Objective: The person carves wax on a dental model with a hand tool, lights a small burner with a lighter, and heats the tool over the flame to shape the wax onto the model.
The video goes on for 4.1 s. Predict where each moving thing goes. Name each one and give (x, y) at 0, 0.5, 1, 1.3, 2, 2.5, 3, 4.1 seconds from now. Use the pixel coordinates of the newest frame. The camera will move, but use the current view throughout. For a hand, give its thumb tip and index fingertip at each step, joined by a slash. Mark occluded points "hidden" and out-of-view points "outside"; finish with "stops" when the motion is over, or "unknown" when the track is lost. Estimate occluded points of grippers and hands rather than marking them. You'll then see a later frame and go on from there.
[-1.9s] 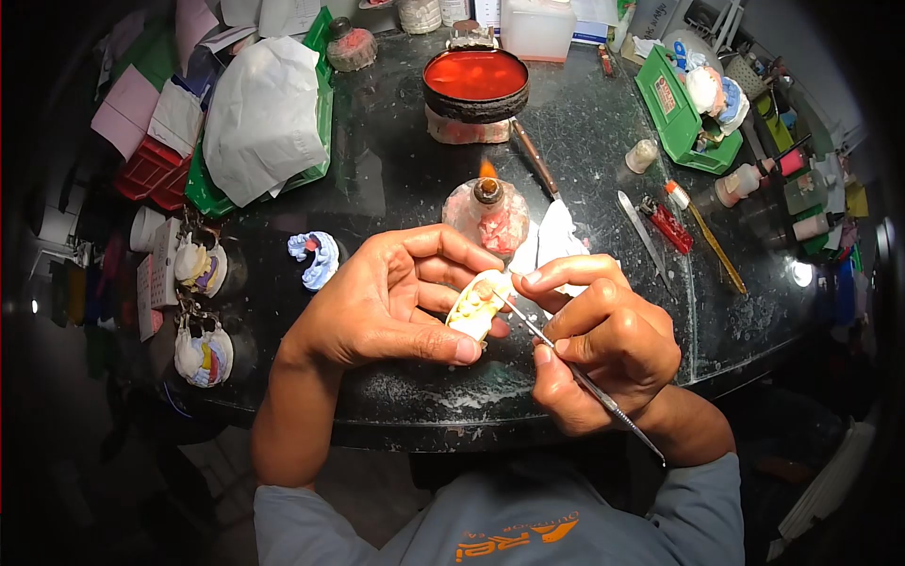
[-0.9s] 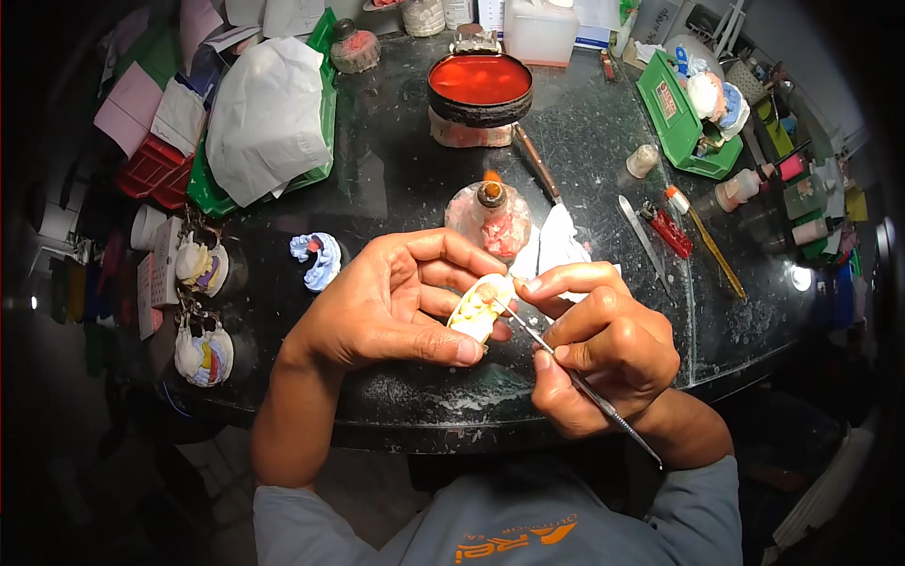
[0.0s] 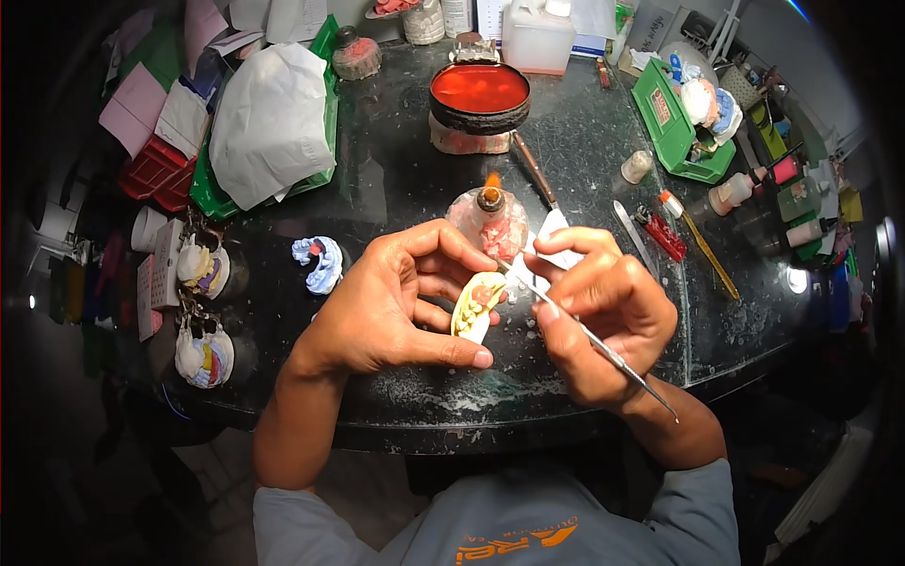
small yellow dental model: (477, 306) (475, 309) (476, 310) (476, 310) (477, 309) (489, 295) (480, 284) (485, 290)
metal wax carving tool: (587, 335) (579, 374) (579, 374) (579, 375) (580, 373) (594, 299) (575, 272) (583, 359)
left hand: (483, 362)/(485, 270) (485, 367)/(483, 274) (486, 368)/(485, 274) (488, 369)/(484, 273) (485, 364)/(486, 271) (482, 321)/(506, 257) (454, 261)/(498, 254) (498, 339)/(498, 255)
right hand: (547, 303)/(568, 308) (538, 339)/(568, 351) (538, 339)/(570, 351) (537, 340)/(569, 351) (539, 338)/(569, 350) (555, 277)/(573, 262) (536, 262)/(545, 220) (548, 327)/(570, 333)

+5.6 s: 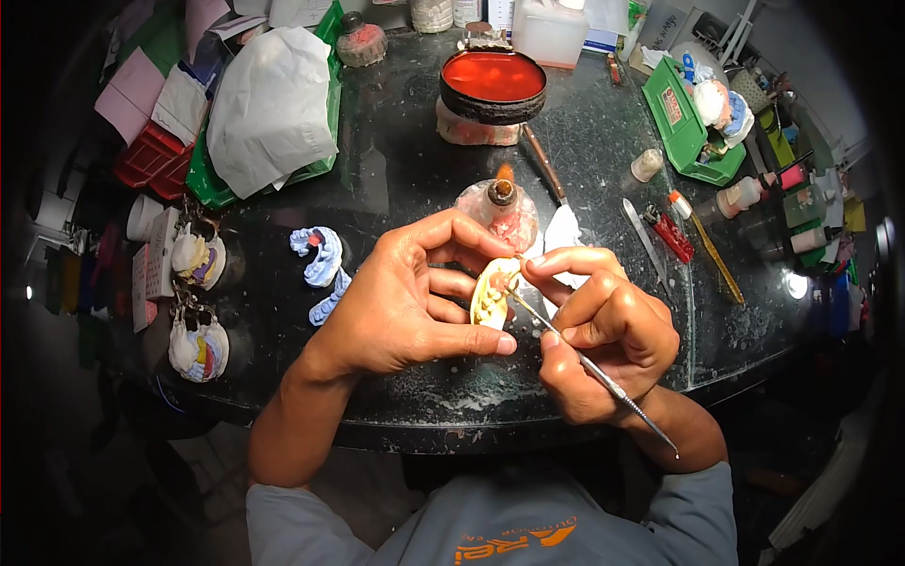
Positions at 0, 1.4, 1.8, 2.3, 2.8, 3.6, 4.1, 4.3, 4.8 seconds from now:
metal wax carving tool: (593, 368) (594, 290) (589, 283) (590, 363) (583, 371) stops
right hand: (552, 330)/(583, 341) (541, 270)/(568, 250) (538, 265)/(560, 246) (552, 324)/(579, 332) (540, 333)/(575, 345) stops

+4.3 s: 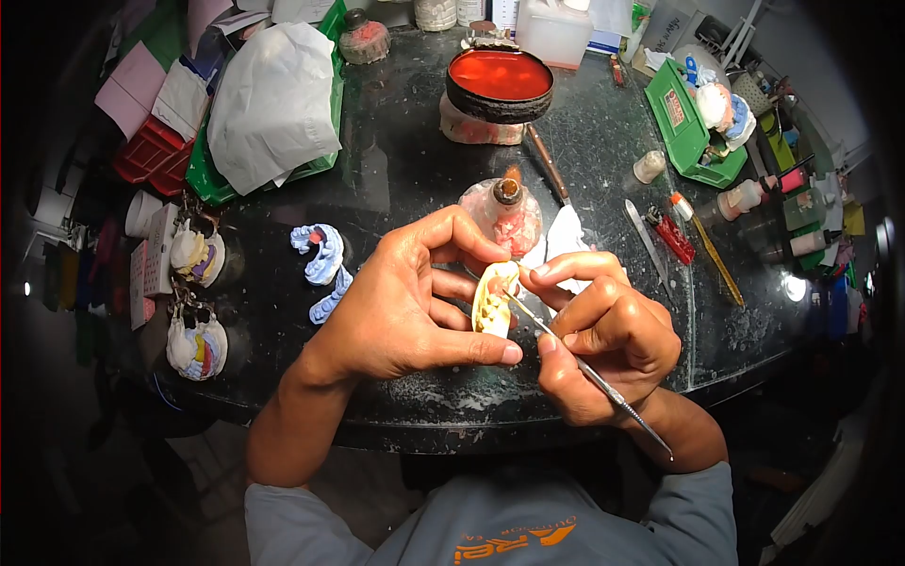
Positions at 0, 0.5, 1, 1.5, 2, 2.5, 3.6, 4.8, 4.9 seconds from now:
small yellow dental model: (495, 299) (493, 299) (494, 299) (498, 293) (499, 281) (487, 279) hidden (493, 289) (495, 288)
metal wax carving tool: (590, 372) (590, 372) (590, 373) (600, 364) (600, 348) (600, 300) (585, 367) stops
left hand: (511, 355)/(496, 259) (511, 355)/(497, 258) (510, 357)/(499, 259) (509, 348)/(507, 254) (510, 316)/(513, 247) (504, 328)/(500, 243) unknown
right hand: (547, 334)/(584, 346) (550, 332)/(584, 348) (550, 333)/(584, 348) (558, 328)/(590, 339) (556, 308)/(588, 314) (559, 278)/(582, 269) (542, 329)/(577, 340) (550, 328)/(575, 340) (553, 326)/(579, 338)

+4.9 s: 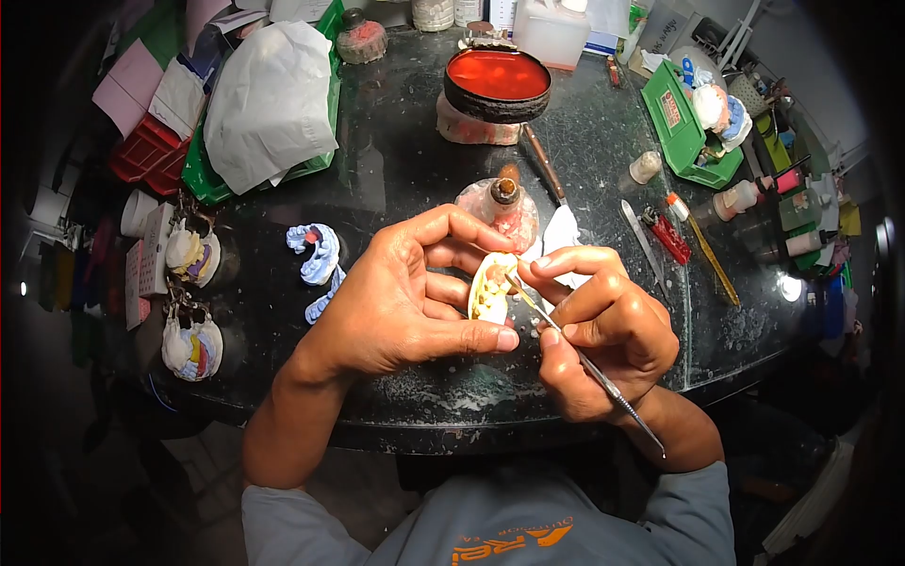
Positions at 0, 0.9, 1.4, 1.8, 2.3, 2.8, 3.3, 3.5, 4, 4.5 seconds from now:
small yellow dental model: (492, 287) (482, 272) (415, 231) (418, 237) (447, 266) (456, 273) (450, 268) (444, 263) (449, 271) (458, 277)
metal wax carving tool: (587, 364) (609, 322) (650, 78) (673, 116) (625, 277) (612, 293) (629, 230) (650, 166) (645, 250) (614, 286)
left hand: (508, 342)/(505, 250) (447, 223)/(501, 251) (379, 169)/(417, 220) (382, 170)/(418, 233) (411, 195)/(448, 263) (423, 208)/(460, 271) (416, 207)/(450, 258) (412, 203)/(443, 255) (420, 200)/(456, 259) (426, 208)/(464, 264)
right hand: (550, 326)/(576, 337) (575, 289)/(600, 287) (592, 68)/(592, 70) (615, 99)/(615, 94) (607, 259)/(595, 256) (599, 280)/(579, 273) (600, 211)/(603, 185) (615, 148)/(613, 121) (640, 225)/(620, 222) (612, 276)/(584, 276)

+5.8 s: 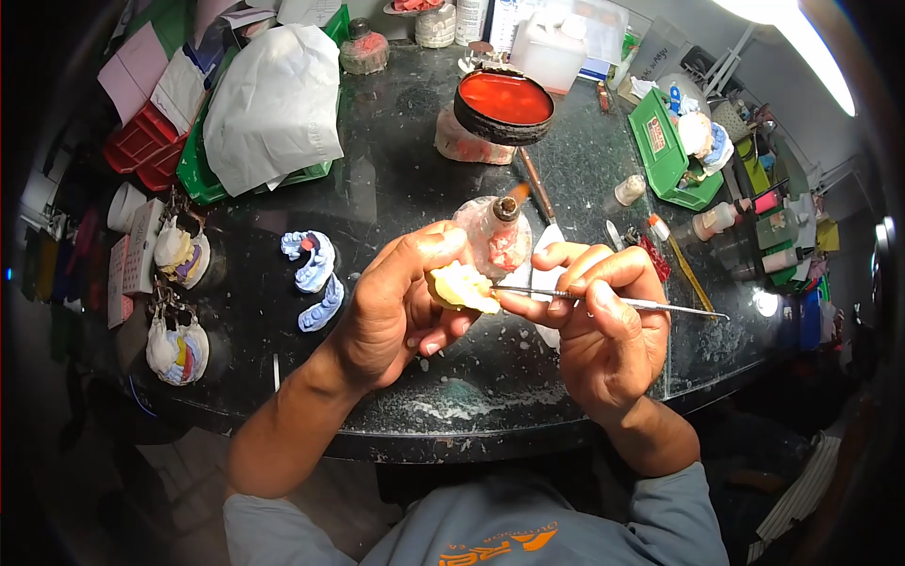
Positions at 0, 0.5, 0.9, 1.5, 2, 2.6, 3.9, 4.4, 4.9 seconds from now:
small yellow dental model: (462, 287) (462, 287) (461, 287) (461, 288) (460, 287) (460, 286) (527, 306) (524, 298) (519, 292)
metal wax carving tool: (609, 300) (616, 263) (614, 261) (609, 312) (609, 314) (613, 315) (647, 261) (635, 280) (631, 289)
left hand: (434, 225)/(465, 275) (434, 229)/(461, 275) (436, 224)/(466, 270) (432, 230)/(462, 271) (433, 231)/(462, 271) (430, 227)/(461, 265) (517, 312)/(520, 269) (538, 335)/(521, 250) (533, 332)/(514, 259)
right hand: (609, 291)/(583, 291) (596, 252)/(589, 235) (595, 250)/(588, 236) (595, 299)/(581, 298) (596, 297)/(579, 297) (597, 302)/(584, 302) (629, 244)/(630, 224) (617, 270)/(617, 243) (609, 284)/(619, 256)

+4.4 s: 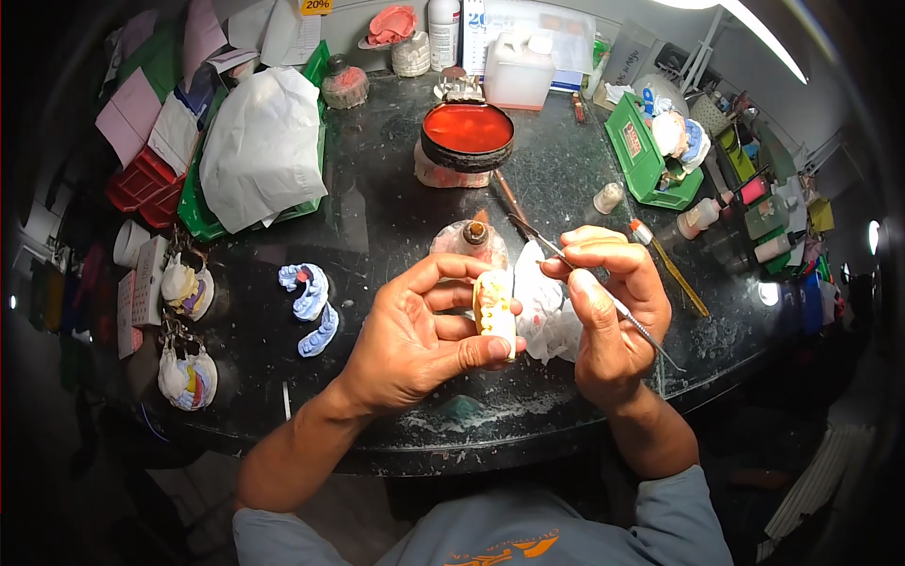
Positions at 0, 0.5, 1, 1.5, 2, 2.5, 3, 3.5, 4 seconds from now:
small yellow dental model: (493, 314) (490, 309) (493, 319) (497, 336) (512, 396) (506, 391) (515, 359) (510, 344) (496, 330)
metal wax carving tool: (597, 289) (592, 298) (573, 281) (594, 237) (591, 282) (590, 270) (619, 272) (604, 372) (595, 372)
left hand: (506, 348)/(490, 270) (504, 345)/(485, 279) (507, 364)/(494, 304) (515, 375)/(501, 318) (519, 437)/(535, 366) (513, 431)/(529, 346) (519, 394)/(521, 332) (510, 371)/(516, 308) (511, 371)/(502, 307)
right hand: (579, 280)/(576, 255) (572, 295)/(577, 268) (544, 276)/(545, 251) (583, 237)/(575, 204) (568, 289)/(577, 311) (567, 271)/(568, 296) (593, 275)/(584, 257) (565, 351)/(587, 347) (560, 347)/(583, 350)

